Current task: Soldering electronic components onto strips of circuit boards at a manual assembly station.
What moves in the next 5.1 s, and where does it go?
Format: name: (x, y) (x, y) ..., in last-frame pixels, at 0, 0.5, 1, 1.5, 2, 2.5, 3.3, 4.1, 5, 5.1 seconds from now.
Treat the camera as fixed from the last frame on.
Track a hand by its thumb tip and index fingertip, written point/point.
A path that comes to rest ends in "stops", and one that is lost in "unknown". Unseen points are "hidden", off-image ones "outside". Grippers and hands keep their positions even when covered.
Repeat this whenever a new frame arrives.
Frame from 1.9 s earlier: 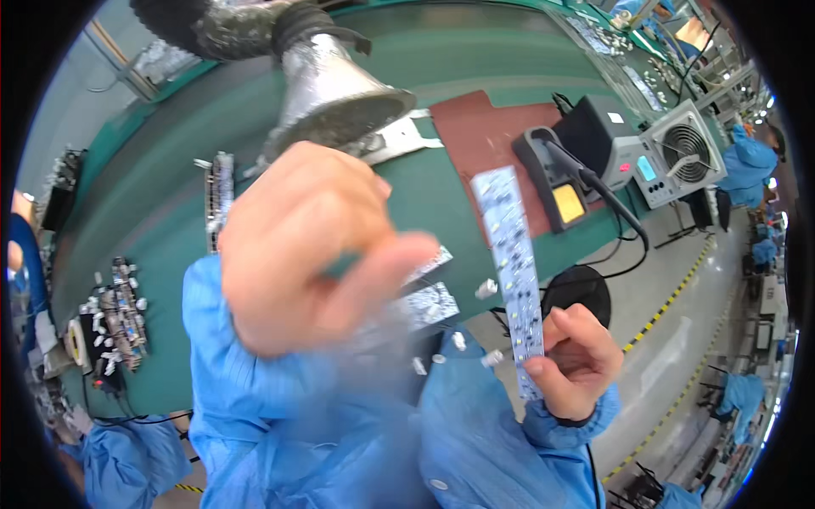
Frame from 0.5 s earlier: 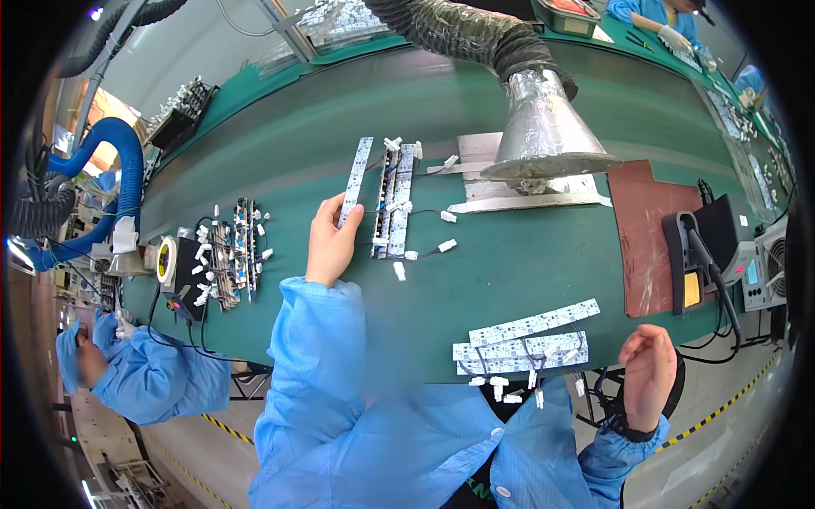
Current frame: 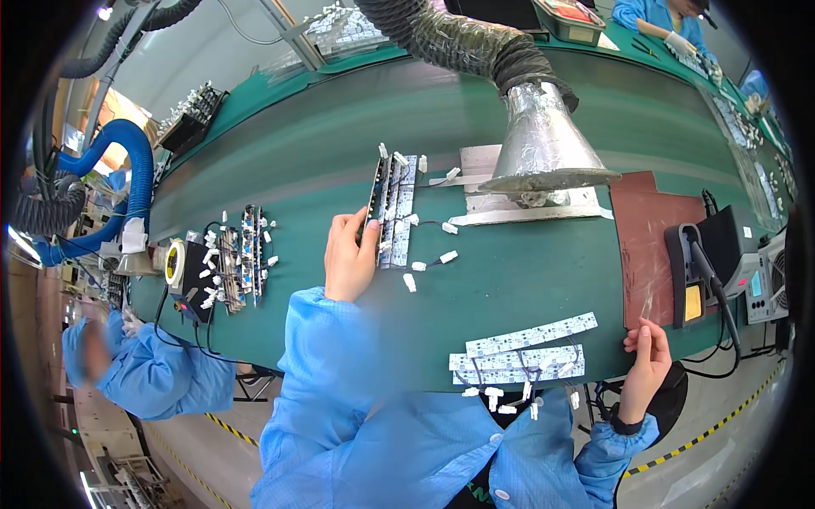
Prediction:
white LED circuit strip with wires: (531, 336) (531, 336) (531, 336) (533, 332) (542, 326) (541, 263) stops
black soldering iron: (707, 268) (707, 268) (707, 268) (712, 283) (741, 338) (627, 270) (577, 285) (575, 287) (618, 262) (616, 261)
left hand: (372, 224)/(364, 210) (368, 230)/(374, 217) (355, 228)/(365, 215) (497, 350)/(500, 324) (504, 346)/(508, 325) (514, 288)/(520, 256) (512, 286)/(522, 256) (510, 288)/(518, 258) stops
right hand: (645, 327)/(640, 318) (641, 334)/(638, 326) (669, 342)/(670, 322) (720, 300)/(720, 285) (763, 338)/(749, 337) (639, 262)/(634, 265) (574, 283)/(582, 280) (566, 281)/(580, 279) (618, 250)/(617, 259) (614, 248)/(616, 259)

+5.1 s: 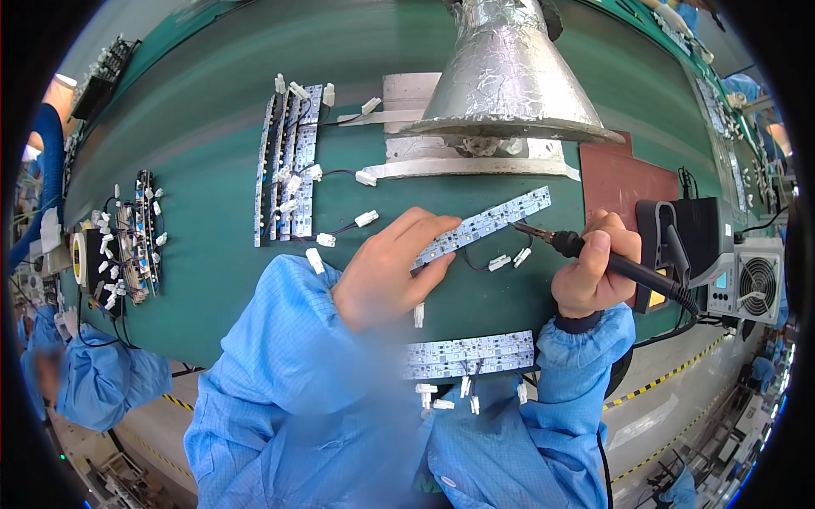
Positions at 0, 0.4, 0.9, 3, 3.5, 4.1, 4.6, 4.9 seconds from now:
white LED circuit strip with wires: (483, 224) (482, 225) (484, 223) (490, 224) (487, 227) (229, 156) (261, 166) hidden
black soldering iron: (600, 256) (597, 255) (602, 253) (648, 237) (650, 228) (650, 235) (643, 232) (641, 230)
left hand: (446, 260)/(456, 223) (445, 260)/(454, 224) (446, 258)/(456, 221) (441, 258)/(451, 226) (445, 262)/(449, 228) (226, 217)/(219, 196) (267, 243)/(256, 192) (316, 245)/(322, 183)
right hand: (596, 232)/(593, 243) (594, 232)/(592, 243) (603, 230)/(598, 239) (653, 212)/(642, 221) (660, 210)/(651, 209) (660, 215)/(649, 216) (654, 214)/(642, 213) (650, 212)/(638, 211)

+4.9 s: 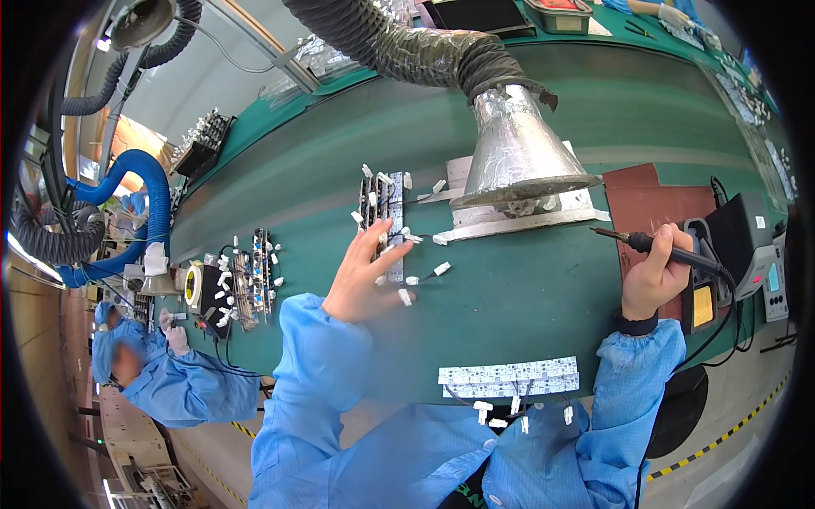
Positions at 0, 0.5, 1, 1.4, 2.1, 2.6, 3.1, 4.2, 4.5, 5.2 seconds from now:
white LED circuit strip with wires: (508, 372) (508, 372) (508, 372) (508, 372) (508, 372) (520, 370) (521, 269) (512, 260) stops
bunch of LED circuit strips: (383, 223) (393, 137) (390, 117) (395, 117) (426, 118) stops
black soldering iron: (661, 248) (665, 256) (662, 246) (659, 245) (661, 243) (659, 235) (658, 243) (568, 297) (567, 297) (612, 284)
left hand: (405, 293)/(407, 245) (416, 174)/(406, 143) (380, 177)/(364, 139) (380, 154)/(369, 136) (409, 222)/(409, 200) (472, 381)/(483, 359) (491, 287)/(499, 262) stops
right hand: (664, 229)/(656, 232) (667, 236)/(661, 242) (666, 227)/(657, 233) (661, 225)/(654, 226) (661, 222)/(654, 224) (660, 215)/(651, 221) (657, 222)/(651, 222) (560, 286)/(564, 283) (558, 285)/(563, 283) (611, 266)/(610, 273)

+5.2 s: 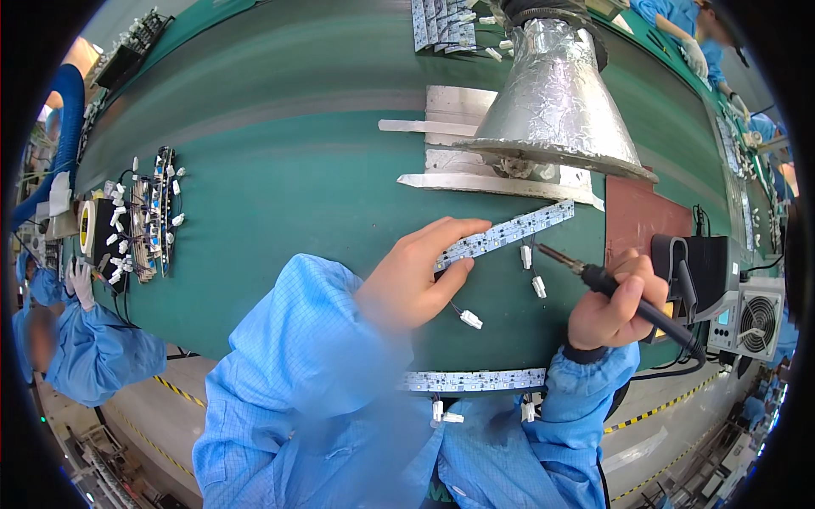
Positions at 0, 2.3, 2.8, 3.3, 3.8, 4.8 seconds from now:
black soldering iron: (621, 295) (630, 273) (633, 275) (623, 270) (622, 269) (648, 257)
right hand: (629, 277)/(619, 282) (636, 255)/(627, 255) (640, 257)/(630, 258) (628, 246)/(622, 254) (628, 246)/(622, 255) (656, 237)/(646, 241)

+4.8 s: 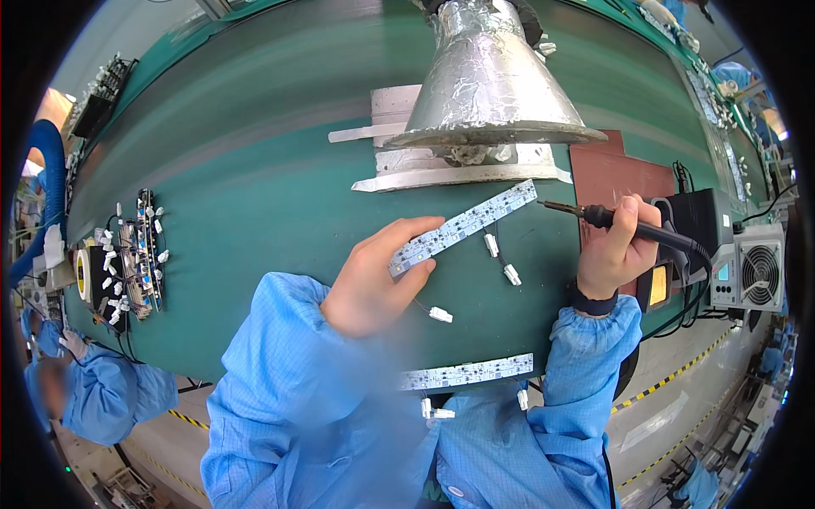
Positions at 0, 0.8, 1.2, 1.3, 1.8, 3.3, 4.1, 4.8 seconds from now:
black soldering iron: (624, 224) (621, 216) (619, 215) (620, 215) (625, 217) (630, 220) (624, 219) (641, 212)
right hand: (629, 201)/(619, 208) (622, 194)/(615, 196) (622, 192)/(614, 194) (621, 192)/(614, 194) (630, 194)/(621, 197) (636, 197)/(622, 202) (629, 194)/(619, 201) (651, 192)/(640, 192)

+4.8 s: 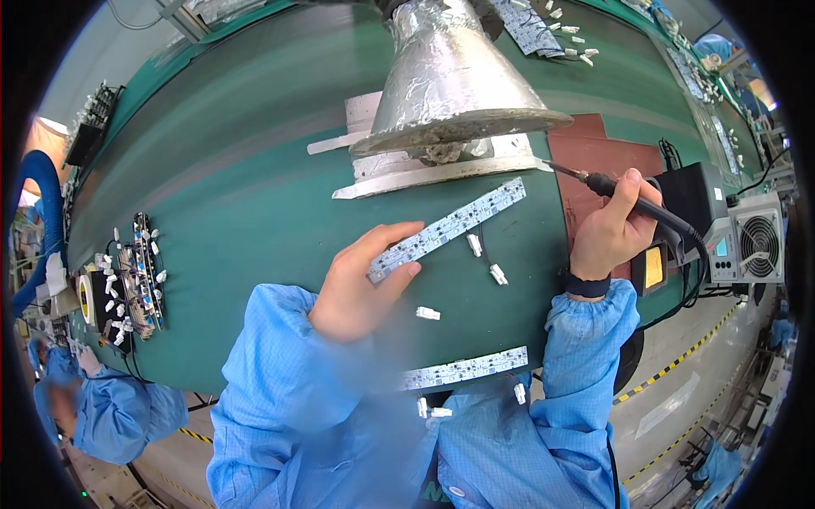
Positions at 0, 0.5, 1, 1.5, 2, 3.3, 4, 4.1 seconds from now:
white LED circuit strip with wires: (447, 228) (435, 222) (256, 211) (275, 228) stops
white LED circuit strip with wires: (458, 370) (458, 370) (458, 370) (461, 369) (468, 371) (457, 237) stops
black soldering iron: (624, 196) (617, 194) (607, 189) (626, 196) (619, 192) (539, 288) (529, 285) (529, 286)
left hand: (415, 267)/(417, 225) (399, 266)/(398, 225) (246, 276)/(238, 241) (416, 381)/(421, 343) (419, 387)/(429, 365) (425, 271)/(436, 239) stops
right hand: (632, 174)/(621, 176) (621, 172)/(613, 175) (608, 167)/(601, 178) (629, 173)/(620, 186) (619, 168)/(613, 183) (528, 269)/(531, 271) (515, 266)/(520, 269) (515, 266)/(520, 269)

